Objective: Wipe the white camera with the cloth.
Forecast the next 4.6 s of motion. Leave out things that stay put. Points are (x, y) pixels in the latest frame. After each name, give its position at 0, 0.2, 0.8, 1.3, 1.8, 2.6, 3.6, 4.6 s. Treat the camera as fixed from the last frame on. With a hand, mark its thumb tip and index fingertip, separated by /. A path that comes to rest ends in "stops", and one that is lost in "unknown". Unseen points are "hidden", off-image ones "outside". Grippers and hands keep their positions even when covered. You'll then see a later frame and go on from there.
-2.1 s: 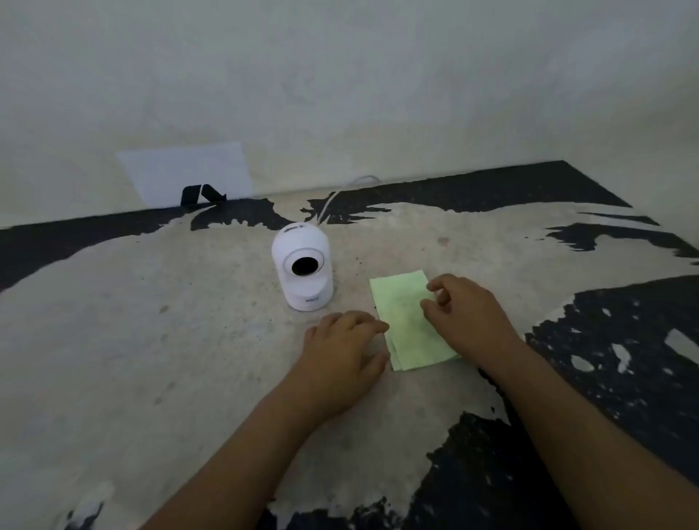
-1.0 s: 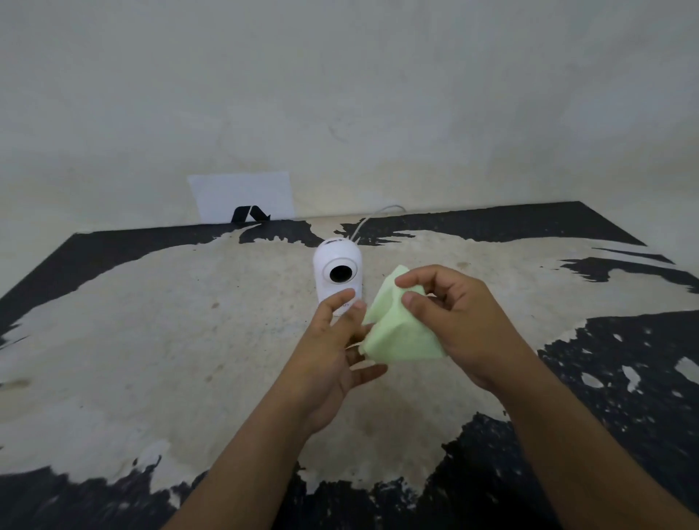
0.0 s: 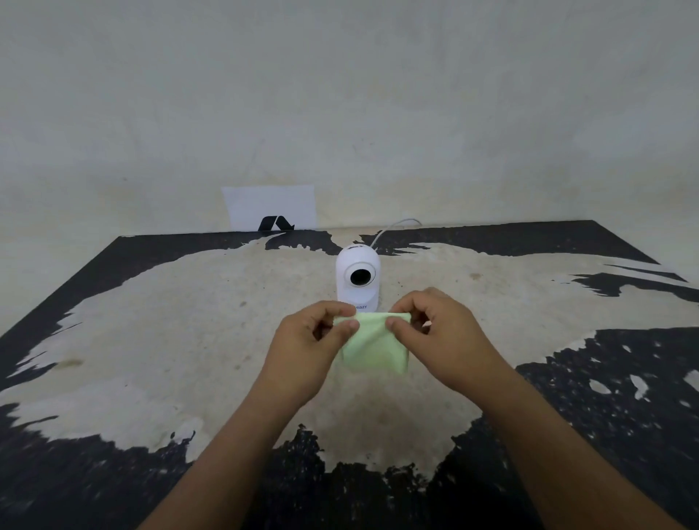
green cloth: (374, 341) (374, 337) (404, 262) (356, 252) (353, 256) (336, 254) (336, 265) (359, 310)
left hand: (355, 325)/(358, 312) (352, 320)/(357, 315) (366, 314)/(329, 271) (370, 302)/(337, 272) (356, 299)/(341, 281) (360, 299)/(342, 283) (344, 274)/(349, 260) (353, 309)/(357, 330)
right hand: (389, 320)/(389, 323) (387, 309)/(388, 316) (412, 255)/(400, 251) (351, 249)/(347, 236) (334, 266)/(350, 238) (321, 250)/(341, 217) (384, 234)/(362, 243) (383, 233)/(365, 237)

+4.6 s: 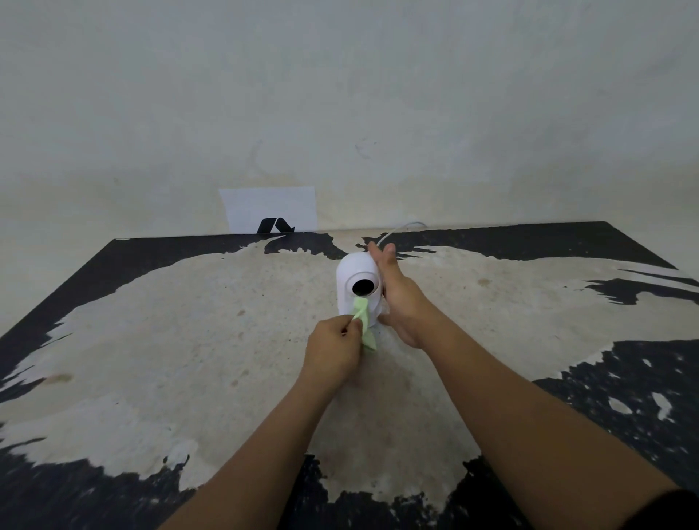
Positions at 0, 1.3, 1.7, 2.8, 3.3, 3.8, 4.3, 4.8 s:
green cloth: (363, 322) (347, 309) (384, 305) (349, 256) (340, 265) (366, 247) (333, 278) (363, 318)
left hand: (357, 322)/(361, 345) (351, 256)/(352, 261) (351, 255)/(352, 259) (345, 271)/(323, 238) (353, 276)/(355, 262) (355, 237)/(368, 254) (343, 279)/(354, 287) (359, 323)/(361, 320)
right hand: (390, 242)/(369, 244) (351, 323)/(341, 314) (394, 303)/(383, 305) (331, 269)/(339, 251) (377, 254)/(375, 244) (396, 247)/(365, 254) (385, 260)/(379, 255) (382, 271)/(363, 287)

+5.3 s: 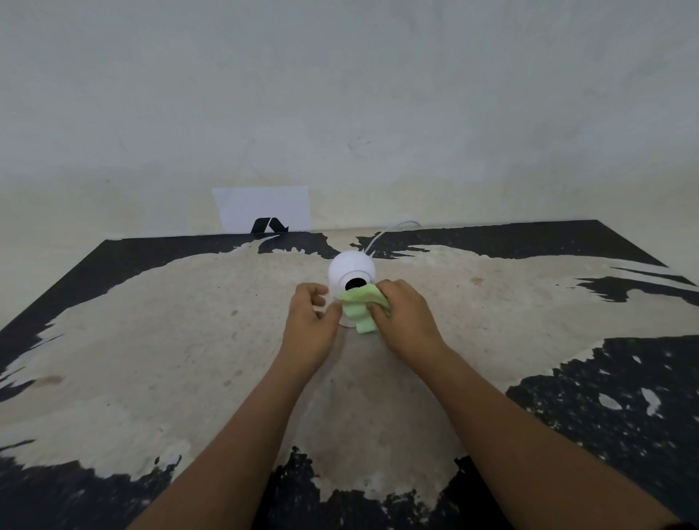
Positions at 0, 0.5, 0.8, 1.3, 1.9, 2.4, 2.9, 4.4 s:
green cloth: (363, 304) (344, 288) (349, 306) (353, 296) (361, 287) (340, 286) (382, 296) (372, 314)
left hand: (337, 300)/(330, 289) (351, 316)/(339, 254) (348, 322)/(336, 252) (359, 324)/(336, 257) (361, 314)/(335, 255) (361, 307)/(336, 253) (336, 269)/(339, 255) (373, 325)/(373, 329)
right hand: (371, 306)/(372, 301) (349, 284)/(362, 250) (350, 300)/(362, 253) (356, 292)/(364, 254) (366, 279)/(363, 252) (349, 279)/(362, 255) (393, 292)/(385, 291) (374, 272)/(368, 250)

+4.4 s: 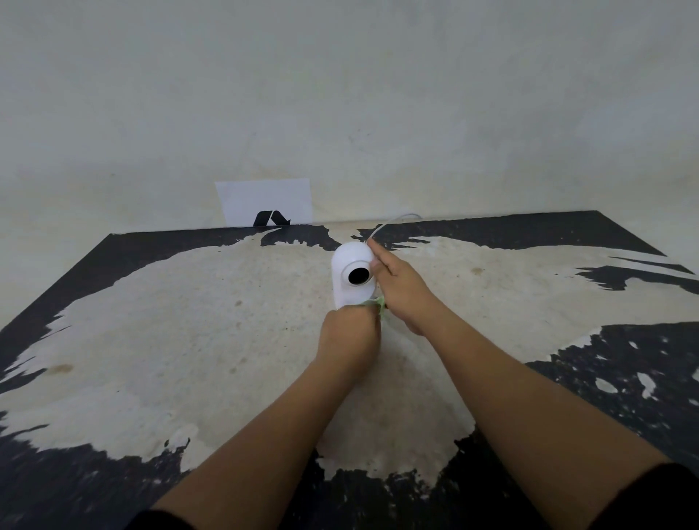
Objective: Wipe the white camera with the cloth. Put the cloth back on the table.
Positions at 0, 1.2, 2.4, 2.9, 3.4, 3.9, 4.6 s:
green cloth: (374, 303) (367, 306) (385, 286) (428, 330) (446, 333) (453, 338) (464, 345)
left hand: (374, 314)/(375, 317) (343, 244)/(339, 235) (343, 248)/(328, 230) (417, 312)/(419, 316) (433, 325)/(449, 325) (416, 314)/(431, 309) (455, 378)/(458, 380)
right hand: (375, 262)/(369, 240) (373, 314)/(380, 308) (400, 282)/(386, 277) (455, 309)/(451, 302) (436, 337)/(442, 318) (482, 316)/(476, 320) (435, 290)/(433, 286)

